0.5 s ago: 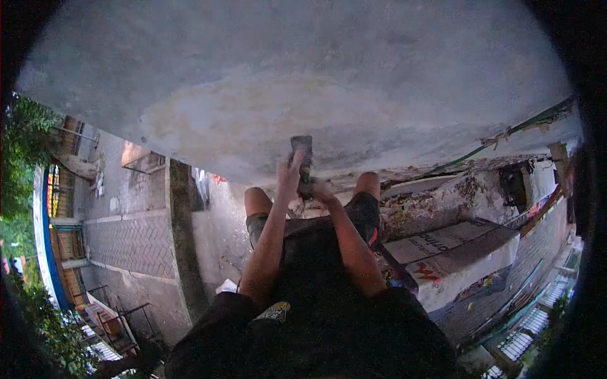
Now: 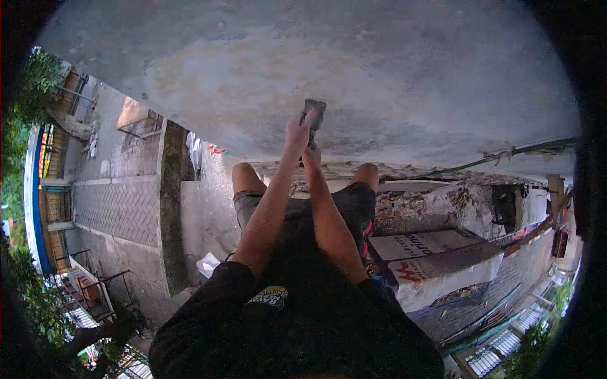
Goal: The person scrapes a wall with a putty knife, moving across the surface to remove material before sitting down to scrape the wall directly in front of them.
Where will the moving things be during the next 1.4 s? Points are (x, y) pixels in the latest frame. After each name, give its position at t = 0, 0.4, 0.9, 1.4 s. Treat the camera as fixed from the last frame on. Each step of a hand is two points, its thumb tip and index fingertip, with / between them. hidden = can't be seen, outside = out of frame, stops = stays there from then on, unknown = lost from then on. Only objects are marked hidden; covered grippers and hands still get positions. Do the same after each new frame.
metal putty knife: (314, 117) (300, 127) (302, 114) (302, 118)
left hand: (314, 112)/(315, 120) (298, 118)/(299, 122) (300, 110)/(301, 113) (302, 111)/(302, 119)
right hand: (298, 140)/(298, 143) (291, 150)/(294, 158) (293, 143)/(296, 150) (289, 150)/(296, 157)

